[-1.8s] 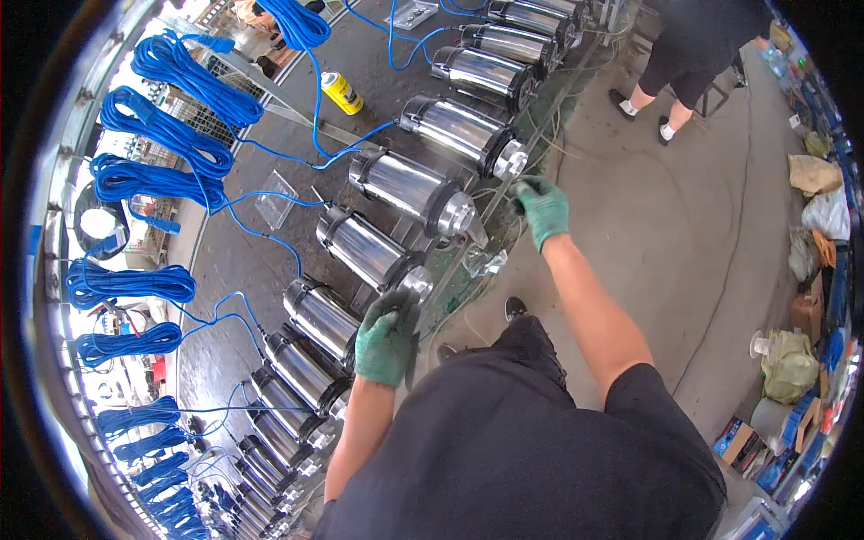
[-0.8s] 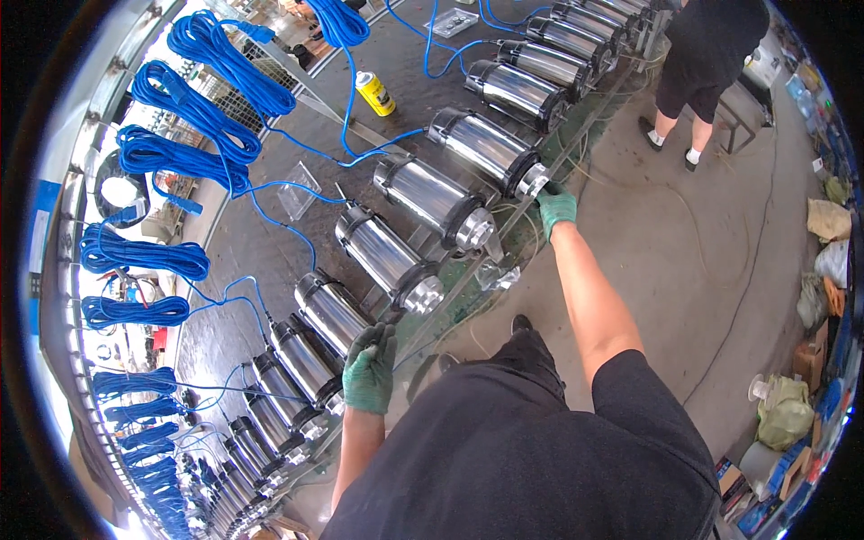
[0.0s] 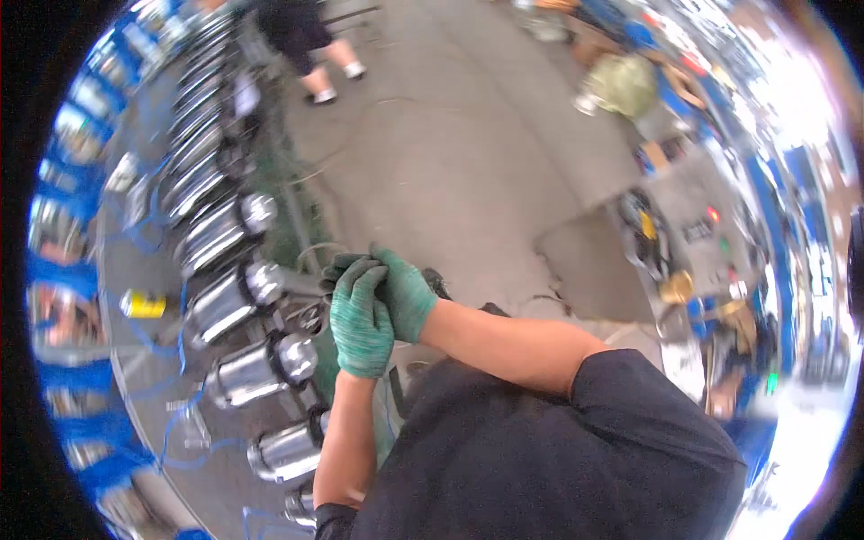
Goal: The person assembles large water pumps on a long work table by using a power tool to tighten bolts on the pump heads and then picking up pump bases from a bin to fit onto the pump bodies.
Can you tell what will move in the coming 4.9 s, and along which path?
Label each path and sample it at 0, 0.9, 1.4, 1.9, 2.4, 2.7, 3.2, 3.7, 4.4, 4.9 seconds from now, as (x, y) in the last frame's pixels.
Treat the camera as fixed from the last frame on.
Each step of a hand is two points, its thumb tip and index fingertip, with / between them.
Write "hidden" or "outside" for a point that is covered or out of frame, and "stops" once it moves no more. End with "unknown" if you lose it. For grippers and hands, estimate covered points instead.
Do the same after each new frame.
black and silver pneumatic wrench: hidden (680, 248) (680, 248) (680, 248) (659, 248) (664, 245) (667, 288) (656, 316) (649, 323) (667, 291)
left hand: (379, 293)/(382, 271) (486, 236)/(489, 215) (563, 214)/(560, 206) (622, 233)/(614, 231) (501, 223)/(497, 223) (468, 239)/(464, 240) (639, 246)/(632, 243) (644, 256)/(641, 259) (631, 217)/(629, 209) (659, 237)/(654, 236)
right hand: (370, 248)/(348, 253) (639, 256)/(637, 247) (639, 246)/(635, 240) (633, 250)/(630, 244) (653, 253)/(661, 244) (655, 255)/(666, 247) (653, 308)/(661, 288) (639, 337)/(647, 320) (626, 349)/(636, 331) (642, 309)/(647, 297)

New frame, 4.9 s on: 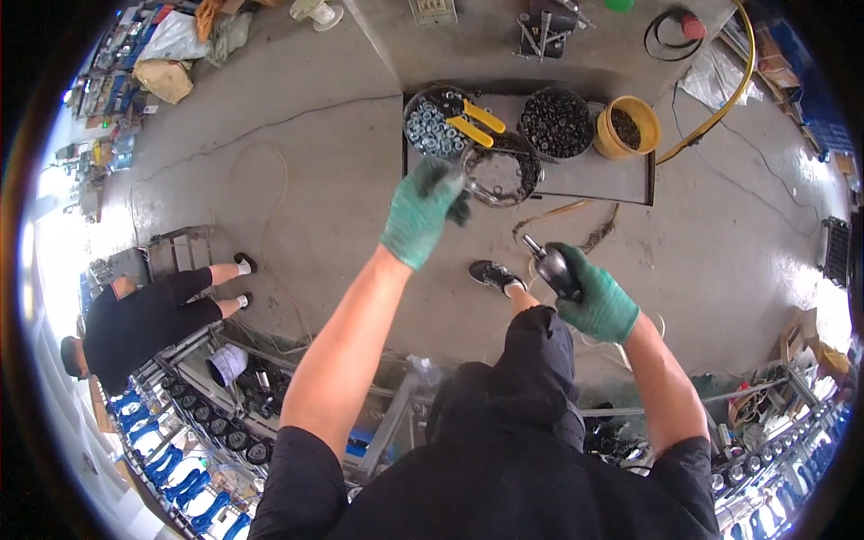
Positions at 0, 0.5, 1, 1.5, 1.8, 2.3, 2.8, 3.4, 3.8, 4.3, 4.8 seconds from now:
black and silver pneumatic wrench: (558, 273) (521, 302) (525, 289) (556, 286) (553, 278) (554, 271) (554, 270) (535, 318) (548, 406) (548, 515) (651, 496)
steel wrench socket: hidden (463, 255) (472, 235) (523, 242) (526, 235) (532, 228) (533, 224) (491, 274) (493, 380) (508, 501) (621, 493)
handful of steel nuts: hidden hidden hidden hidden hidden (431, 129) (424, 111) (407, 324) (450, 486) (517, 523) (640, 511)
left hand: (460, 177)/(457, 178) (460, 251)/(451, 247) (437, 198)/(443, 182) (457, 158)/(461, 136) (453, 160)/(459, 144) (463, 156)/(454, 149) (434, 86)/(434, 108) (384, 300)/(399, 302) (433, 480)/(438, 464) (499, 527)/(498, 512) (621, 519)/(619, 509)
right hand: (558, 296)/(558, 244) (537, 320)/(515, 271) (540, 314)/(516, 257) (559, 320)/(550, 271) (557, 315)/(551, 267) (559, 306)/(554, 264) (558, 305)/(554, 264) (557, 331)/(531, 284) (565, 403)/(530, 366) (573, 517)/(538, 482) (670, 467)/(629, 475)

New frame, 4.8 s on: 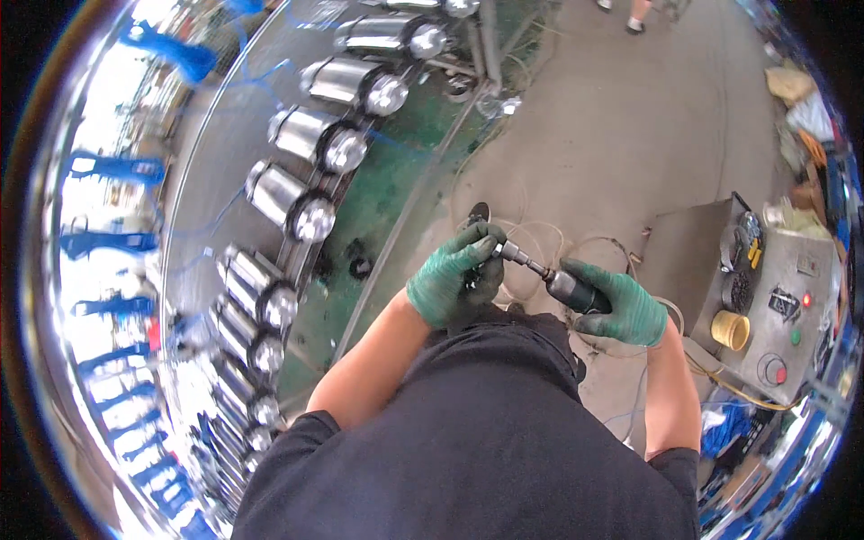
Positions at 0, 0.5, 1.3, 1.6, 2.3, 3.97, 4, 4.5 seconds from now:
black and silver pneumatic wrench: (575, 292) (510, 416) (438, 510) (463, 513) (484, 521) (471, 513) (465, 512) (348, 424)
steel wrench socket: (510, 251) (443, 392) (389, 495) (411, 502) (433, 514) (421, 507) (415, 506) (306, 410)
handful of steel nuts: (473, 278) (422, 429) (392, 510) (407, 521) (425, 538) (417, 524) (413, 522) hidden
left hand: (490, 241)/(504, 240) (416, 402)/(435, 393) (377, 493)/(388, 497) (396, 504)/(409, 509) (412, 531)/(421, 520) (408, 515)/(420, 507) (404, 512)/(417, 504) (271, 409)/(266, 400)
right hand: (581, 325)/(568, 264) (520, 444)/(497, 394) (452, 524)/(424, 498) (476, 522)/(448, 504) (498, 539)/(473, 506) (481, 529)/(459, 498) (476, 528)/(454, 497) (348, 442)/(342, 405)

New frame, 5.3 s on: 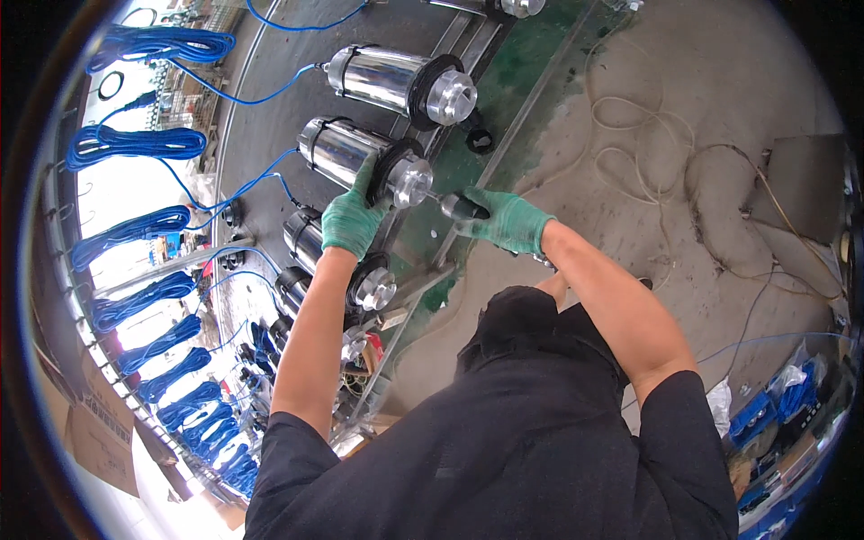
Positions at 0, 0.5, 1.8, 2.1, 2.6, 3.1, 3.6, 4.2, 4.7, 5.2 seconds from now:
black and silver pneumatic wrench: (464, 209) (462, 209) (572, 227) (606, 226) (673, 194) (685, 182) (665, 185) (578, 151) (515, 132) (510, 130)
steel wrench socket: (423, 190) (426, 190) (502, 185) (525, 186) (576, 172) (589, 155) (571, 158) (503, 125) (470, 109) (469, 109)
handful of steel nuts: hidden hidden (454, 255) (468, 244) (544, 223) (573, 215) (555, 206) hidden hidden hidden
left hand: (390, 200)/(370, 154) (392, 198)/(373, 154) (450, 242)/(458, 231) (469, 205)/(489, 198) (548, 167)/(561, 163) (559, 144)/(587, 135) (546, 148)/(566, 139) (432, 130)/(415, 112) (435, 109)/(415, 73) (439, 104)/(420, 72)
right hand: (457, 232)/(468, 196) (458, 229)/(457, 198) (574, 264)/(561, 197) (614, 269)/(592, 193) (691, 235)/(646, 165) (700, 216)/(658, 146) (685, 224)/(640, 151) (587, 180)/(560, 130) (516, 155)/(505, 114) (514, 149)/(501, 112)

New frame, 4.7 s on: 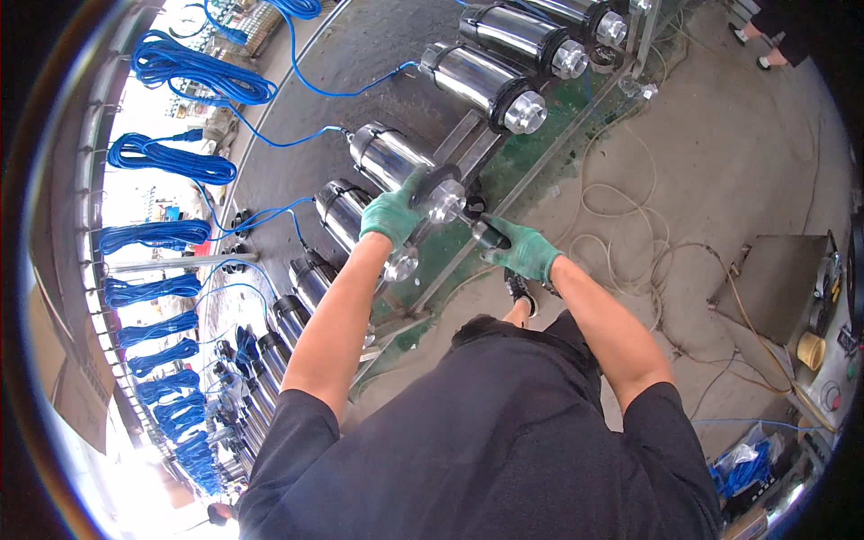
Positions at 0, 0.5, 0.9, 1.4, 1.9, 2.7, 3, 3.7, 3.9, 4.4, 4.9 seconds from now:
black and silver pneumatic wrench: (490, 236) (486, 235) (487, 231) (499, 238) (573, 275) (608, 306) (626, 309) (650, 293) (647, 272) (641, 218) (666, 222)
steel wrench socket: (458, 211) (457, 210) (457, 208) (462, 208) (521, 236) (539, 264) (560, 269) (586, 252) (584, 227) (582, 169) (601, 175)
handful of steel nuts: hidden hidden hidden hidden (455, 269) (508, 290) (530, 299) (560, 276) (558, 247) (558, 185) (576, 189)
left hand: (430, 205)/(420, 166) (434, 201)/(425, 167) (434, 199)/(425, 165) (438, 195)/(426, 161) (456, 254)/(463, 242) (521, 252)/(540, 243) (544, 255)/(570, 252) (570, 231)/(584, 239) (564, 202)/(583, 217) (568, 152)/(579, 157) (594, 161)/(594, 172)
right hand: (485, 258)/(487, 217) (485, 253)/(483, 216) (484, 251)/(482, 214) (495, 261)/(492, 215) (573, 305)/(566, 247) (609, 339)/(594, 277) (625, 342)/(612, 281) (654, 324)/(636, 261) (649, 303)/(634, 239) (643, 247)/(629, 191) (666, 260)/(653, 198)

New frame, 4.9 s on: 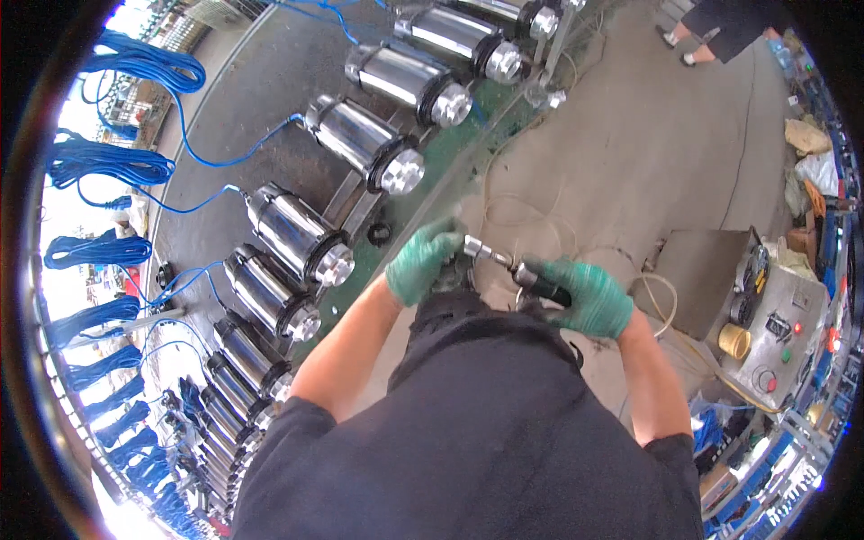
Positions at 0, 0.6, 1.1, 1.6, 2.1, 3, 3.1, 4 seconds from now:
black and silver pneumatic wrench: (541, 285) (570, 308) (575, 311) (558, 307) (462, 218) (446, 207) (444, 205) (452, 209)
steel wrench socket: (474, 246) (505, 275) (508, 278) (491, 274) (423, 183) stops
handful of steel nuts: (447, 265) (476, 297) (484, 301) (470, 294) hidden hidden hidden hidden
left hand: (463, 239)/(468, 241) (491, 272)/(499, 269) (498, 273)/(511, 270) (483, 262)/(502, 254) (371, 179)/(352, 142) (386, 182)/(383, 138) (386, 181)/(382, 139) (388, 174)/(383, 136)
right hand: (542, 320)/(528, 264) (576, 335)/(559, 283) (580, 340)/(563, 286) (560, 335)/(544, 279) (458, 239)/(462, 206) (442, 228)/(446, 197) (441, 225)/(444, 195) (447, 230)/(448, 191)

